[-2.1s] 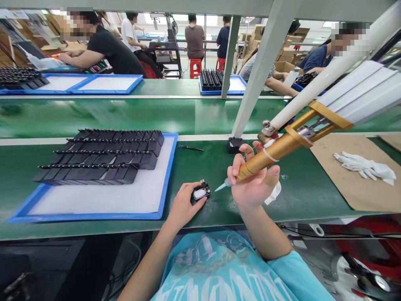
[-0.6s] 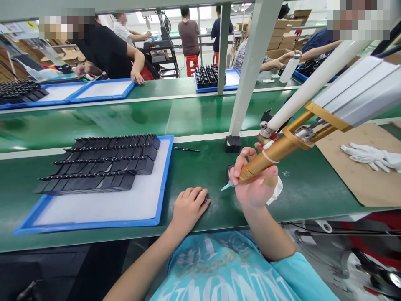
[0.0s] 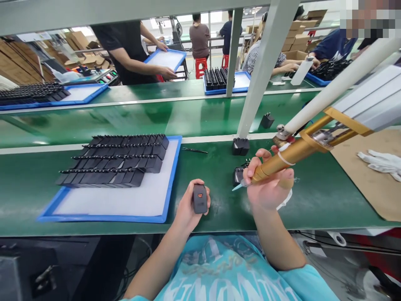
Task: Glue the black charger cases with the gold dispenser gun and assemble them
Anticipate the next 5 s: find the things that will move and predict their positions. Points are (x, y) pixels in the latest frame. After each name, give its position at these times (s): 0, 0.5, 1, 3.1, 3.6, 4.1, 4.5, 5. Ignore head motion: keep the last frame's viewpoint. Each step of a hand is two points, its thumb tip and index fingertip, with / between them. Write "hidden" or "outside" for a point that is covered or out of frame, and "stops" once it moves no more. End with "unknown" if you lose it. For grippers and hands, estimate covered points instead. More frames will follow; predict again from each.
gold glue dispenser gun: (298, 150) (288, 153) (289, 151) (354, 137) (345, 131) (334, 127) (314, 126) (307, 106)
black charger case: (200, 199) (201, 204) (203, 197) hidden (218, 161) (218, 161) (218, 161) (217, 167)
left hand: (194, 181)/(201, 184) (191, 188)/(199, 190) (200, 189)/(204, 185) unknown
right hand: (293, 166)/(272, 154) (292, 167)/(274, 152) (292, 166)/(273, 151) (272, 161)/(295, 141) (266, 162)/(294, 141) (267, 162)/(288, 141) (271, 160)/(292, 142) (273, 164)/(291, 146)

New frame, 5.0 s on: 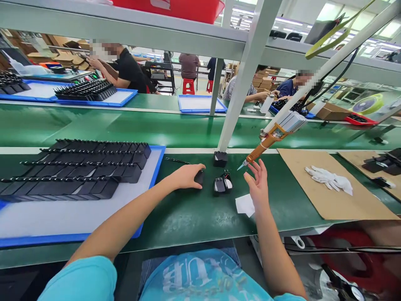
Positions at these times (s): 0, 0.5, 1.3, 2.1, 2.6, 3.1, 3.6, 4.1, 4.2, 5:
black charger case: (199, 176) (181, 205) (184, 188) (180, 189) (188, 196) (191, 208) (195, 207) (202, 215) stops
black charger case: hidden (175, 179) (175, 179) (175, 179) (175, 179) (175, 179) (172, 179) (180, 184) (176, 185) (174, 193)
left hand: (202, 188)/(206, 169) (161, 199)/(190, 193) (168, 187)/(185, 182) (168, 188)/(188, 189) (176, 188)/(190, 194) (192, 215)/(192, 193) (173, 187)/(175, 179) (179, 184)/(174, 180) (170, 182)/(170, 181) (170, 188)/(175, 187)
right hand: (246, 174)/(259, 159) (240, 187)/(251, 173) (222, 201)/(225, 185) (216, 207)/(216, 191) (213, 211)/(212, 195) (195, 220)/(189, 207) (200, 217)/(193, 207) (205, 221)/(201, 208) stops

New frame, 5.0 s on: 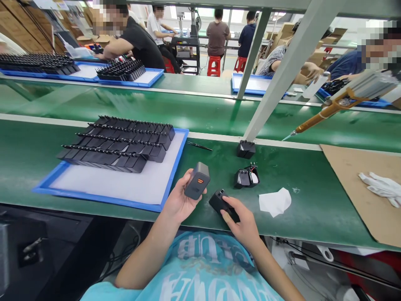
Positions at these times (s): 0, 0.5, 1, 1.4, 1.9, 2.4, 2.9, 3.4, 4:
black charger case: (222, 204) (223, 203) (219, 203) (219, 204) (217, 205) (217, 204) (214, 205) (138, 164) (137, 164)
blue tray of black chargers: (119, 162) (119, 162) (119, 162) (119, 162) (119, 162) (119, 162) (119, 162) (119, 162) (84, 178)
left hand: (193, 174)/(197, 174) (199, 182)/(197, 174) (221, 215)/(218, 191) (221, 216)/(217, 192) (220, 215)/(218, 204) (219, 217)/(223, 206) (210, 216)/(213, 206) (146, 169)/(147, 165) (143, 174)/(136, 163)
right hand: (225, 211)/(223, 198) (222, 210)/(226, 199) (220, 197)/(217, 193) (222, 194)/(217, 194) (220, 200)/(215, 196) (221, 199)/(215, 191) (223, 199)/(216, 192) (190, 214)/(184, 200) (155, 196)/(176, 174)

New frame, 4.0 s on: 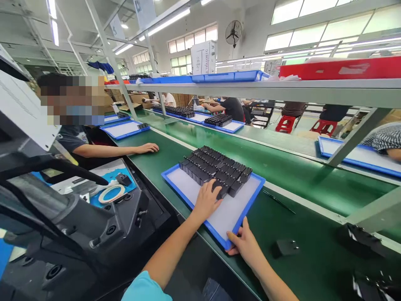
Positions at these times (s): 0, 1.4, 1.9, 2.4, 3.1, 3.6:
black charger case: (286, 248) (286, 248) (286, 248) (286, 248) (286, 248) (307, 260)
blue tray of black chargers: (213, 188) (179, 145) stops

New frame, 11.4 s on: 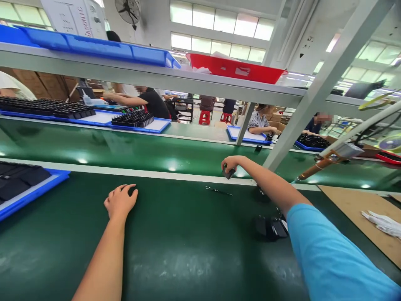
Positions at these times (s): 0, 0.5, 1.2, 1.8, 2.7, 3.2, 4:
black charger case: (261, 226) (261, 226) (261, 226) (261, 226) (256, 223) (255, 223) (255, 217)
open black charger with white insert: (277, 228) (277, 228) (277, 228) (277, 229) (269, 226) (265, 227) (263, 218)
black charger case: (229, 171) (258, 191) (261, 192) stops
black tweezers: (219, 191) (219, 191) (219, 191) (219, 191) (219, 191) (219, 191) (229, 196)
left hand: (134, 188)/(134, 186) (139, 187)/(134, 186) (136, 190)/(132, 186) (243, 239)/(244, 207) (260, 243)/(256, 203) (258, 245)/(254, 202) (223, 197)/(226, 196)
right hand: (224, 173)/(224, 171) (247, 192)/(247, 188) (272, 231)/(257, 204) (278, 243)/(266, 214) (261, 237)/(256, 209) (258, 235)/(251, 213) (252, 226)/(249, 206)

